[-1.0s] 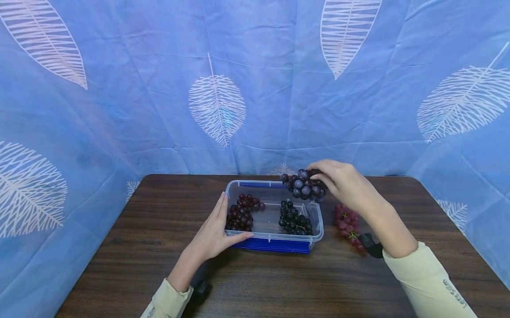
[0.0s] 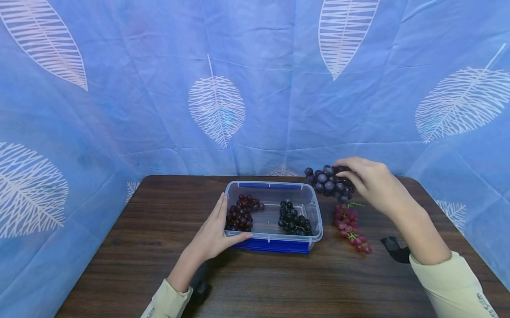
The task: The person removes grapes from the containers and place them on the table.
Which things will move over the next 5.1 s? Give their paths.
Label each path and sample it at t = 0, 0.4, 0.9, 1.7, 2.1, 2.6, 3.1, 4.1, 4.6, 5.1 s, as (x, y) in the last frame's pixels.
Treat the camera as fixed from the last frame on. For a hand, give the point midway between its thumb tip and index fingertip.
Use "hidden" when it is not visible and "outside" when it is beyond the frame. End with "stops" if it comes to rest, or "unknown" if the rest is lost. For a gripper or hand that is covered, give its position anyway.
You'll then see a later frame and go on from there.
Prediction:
large purple grape bunch: (331, 182) (345, 184) (358, 185) (378, 192) (388, 196) (399, 201) (406, 206) (409, 218) (407, 222) (401, 222)
right hand: (343, 170) (356, 171) (368, 172) (390, 177) (402, 181) (415, 184) (423, 190) (426, 203) (420, 204) (414, 205)

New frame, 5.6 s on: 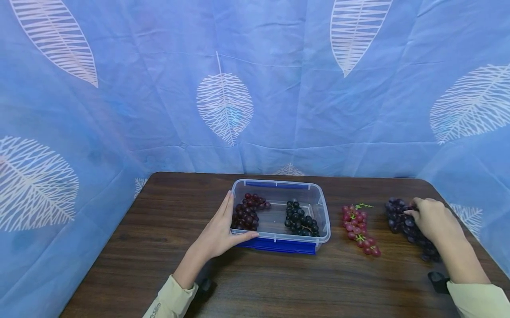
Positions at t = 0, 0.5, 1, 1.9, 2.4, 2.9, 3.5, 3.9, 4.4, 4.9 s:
right hand: (420, 211) (417, 215) (418, 214) (411, 206) (403, 199) (390, 191) (366, 184) (344, 185) (321, 190) (303, 198)

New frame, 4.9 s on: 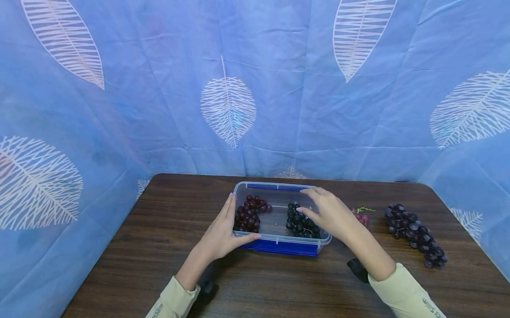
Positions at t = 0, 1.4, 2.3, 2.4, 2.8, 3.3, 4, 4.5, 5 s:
black grape bunch: (301, 223) (295, 219) (294, 219) (294, 219) (293, 217) (293, 214) (294, 210) (295, 206) (297, 203)
right hand: (305, 200) (293, 216) (293, 220) (293, 219) (295, 218) (293, 214) (294, 209) (294, 204) (296, 199)

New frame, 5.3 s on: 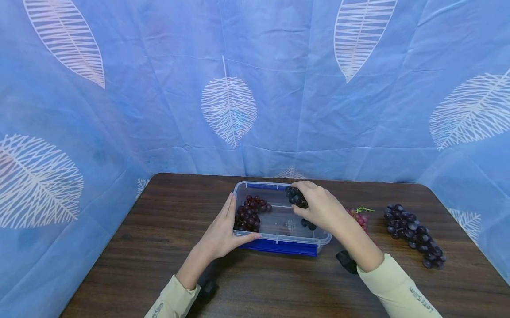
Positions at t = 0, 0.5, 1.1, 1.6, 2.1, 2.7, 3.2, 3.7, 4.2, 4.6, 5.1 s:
black grape bunch: (299, 200) (304, 197) (316, 199) (327, 204) (342, 212) (359, 222) (369, 234) (375, 248) (377, 262) (376, 271) (374, 279)
right hand: (298, 196) (303, 193) (313, 194) (324, 198) (338, 205) (354, 215) (364, 226) (369, 239) (372, 251) (370, 261) (368, 269)

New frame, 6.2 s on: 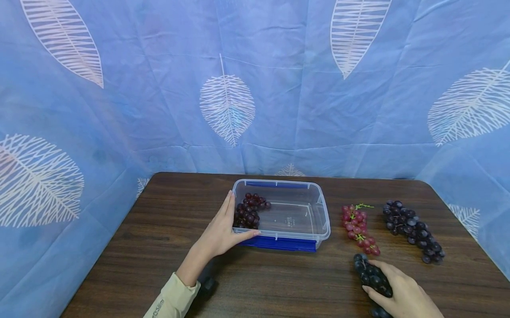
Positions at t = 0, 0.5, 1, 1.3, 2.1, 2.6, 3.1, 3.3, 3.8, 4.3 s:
black grape bunch: (375, 281) (373, 281) (368, 291) stops
right hand: (371, 276) (372, 276) (369, 276) (367, 276) (365, 271) (361, 254) (340, 233) (333, 227) (322, 217) (311, 209)

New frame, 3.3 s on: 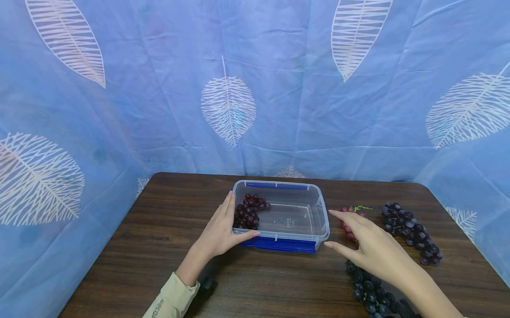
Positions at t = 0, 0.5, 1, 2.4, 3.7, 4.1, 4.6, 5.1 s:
right hand: (333, 228) (321, 218) (310, 210) (275, 203) (257, 206) (249, 207) (243, 208) (243, 213)

